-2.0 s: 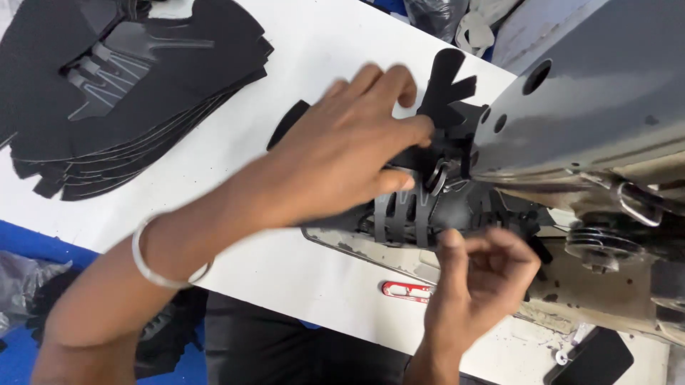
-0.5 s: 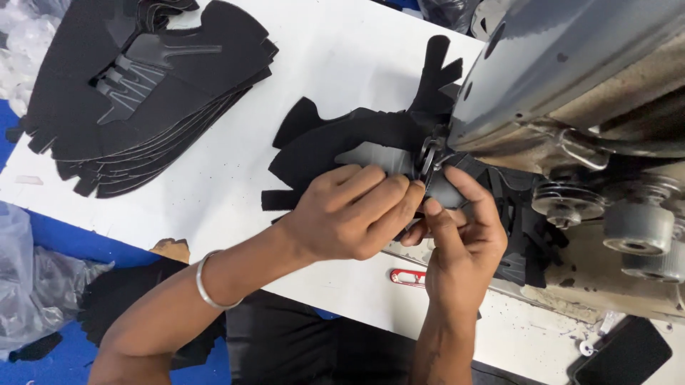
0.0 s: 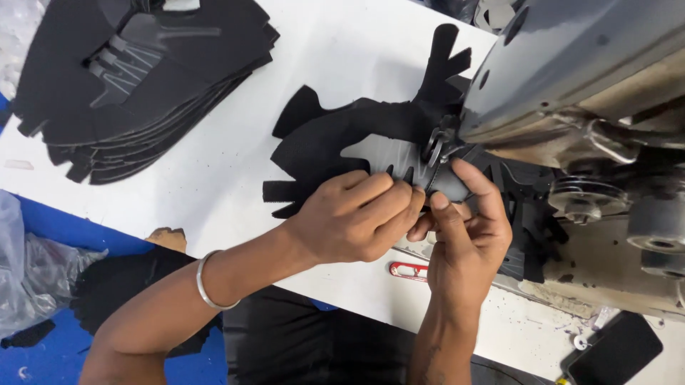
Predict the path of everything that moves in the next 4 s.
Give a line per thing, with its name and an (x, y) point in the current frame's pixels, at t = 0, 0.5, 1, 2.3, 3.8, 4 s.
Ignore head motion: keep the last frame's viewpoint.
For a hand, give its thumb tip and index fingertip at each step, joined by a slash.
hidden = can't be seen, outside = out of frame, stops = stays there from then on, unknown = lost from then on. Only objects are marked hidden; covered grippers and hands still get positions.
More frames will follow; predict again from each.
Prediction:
black shoe upper with grey lace stays: (375, 155) (378, 154) (374, 154) (405, 179) (384, 170) (388, 168)
left hand: (415, 203)/(415, 189) (401, 207)/(412, 191) (414, 200)/(408, 188) (426, 172)/(430, 79) (423, 138)/(424, 126) (434, 140)/(445, 128)
right hand: (438, 197)/(454, 166) (441, 201)/(455, 170) (440, 200)/(455, 166) (428, 190)/(464, 162) (436, 164)/(474, 147) (420, 245)/(469, 213)

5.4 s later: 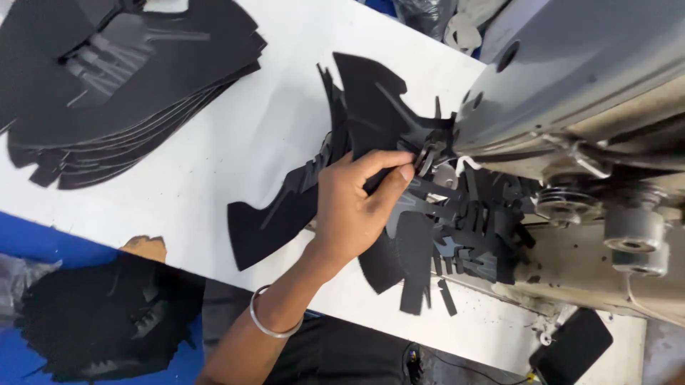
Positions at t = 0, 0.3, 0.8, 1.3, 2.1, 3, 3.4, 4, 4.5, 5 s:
black shoe upper with grey lace stays: (394, 144) (398, 195) (398, 195) (398, 195) (398, 195) (398, 195) (393, 210) (392, 197) (398, 195) (396, 161)
black shoe upper with grey lace stays: (294, 198) (294, 198) (289, 180) (280, 168) (252, 167) (211, 132) (337, 22) (332, 55) stops
red thread snips: (394, 271) (394, 271) (385, 267) (375, 262) (310, 214) stops
left hand: (410, 169)/(409, 156) (356, 180)/(357, 150) (315, 171)/(297, 173) (309, 164)/(291, 166) (270, 161)/(258, 182) (184, 147)/(167, 163) (405, 122)/(436, 61) (409, 187)/(400, 163) (400, 171)/(403, 147) (413, 169)/(390, 108)
right hand: (606, 354)/(622, 349) (426, 296)/(435, 276) (431, 275)/(428, 260) (384, 255)/(396, 248) (347, 149)/(324, 181) (343, 257)/(349, 241) (449, 276)/(394, 252) (436, 195)/(442, 170) (429, 188)/(435, 167) (398, 224)/(446, 184)

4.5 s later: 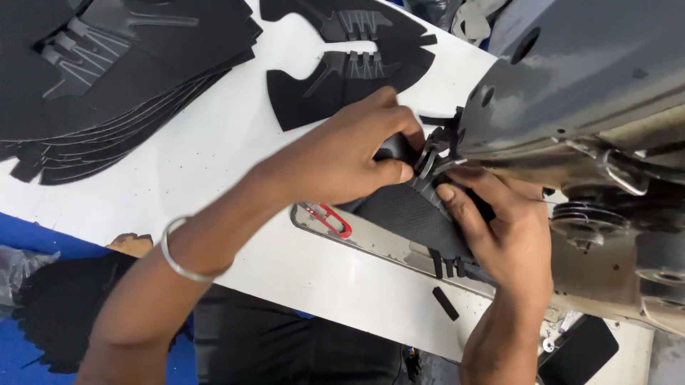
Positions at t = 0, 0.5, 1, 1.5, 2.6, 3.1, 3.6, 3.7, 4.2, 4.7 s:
black shoe upper with grey lace stays: (407, 203) (407, 168) (383, 186) (378, 189) (407, 184) (406, 188) (403, 184) (405, 184) (397, 183) (396, 183)
left hand: (409, 174)/(412, 147) (424, 174)/(400, 106) (412, 191)/(405, 143) (413, 189)/(406, 143) (423, 190)/(400, 135) (413, 193)/(405, 130) (424, 179)/(400, 133) (425, 181)/(403, 134) (422, 179)/(401, 131) (421, 185)/(394, 135)
right hand: (440, 193)/(447, 170) (406, 231)/(460, 189) (445, 186)/(464, 180) (472, 189)/(467, 190) (455, 186)/(454, 185) (447, 182)/(444, 190) (484, 186)/(468, 192) (472, 186)/(463, 192) (451, 185)/(445, 187) (468, 182)/(454, 191)

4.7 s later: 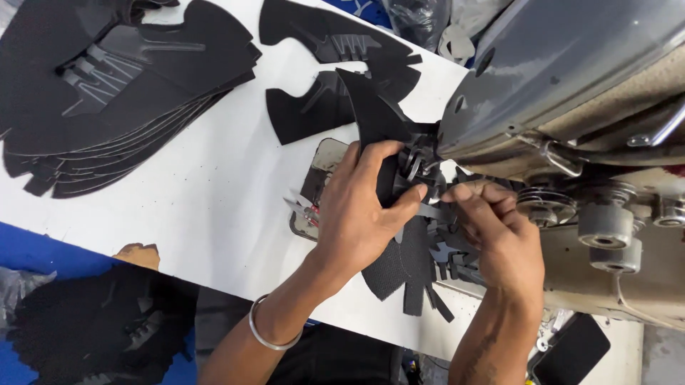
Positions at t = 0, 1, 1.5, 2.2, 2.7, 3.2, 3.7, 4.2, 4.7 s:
black shoe upper with grey lace stays: (398, 187) (399, 187) (398, 191) (398, 191) (422, 225) (409, 198) (393, 193) (382, 209) (367, 169)
left hand: (421, 191)/(395, 148) (417, 188)/(398, 145) (420, 193)/(400, 150) (422, 195)/(399, 148) (422, 194)/(404, 149) (424, 199)/(407, 151) (411, 200)/(398, 155) (403, 190)/(421, 145) (405, 169)/(432, 161)
right hand: (464, 189)/(452, 198) (444, 188)/(440, 191) (461, 197)/(450, 208) (440, 200)/(435, 205) (471, 247)/(491, 214) (499, 231)/(538, 210) (435, 200)/(447, 188) (416, 206)/(434, 174) (409, 191)/(457, 177)

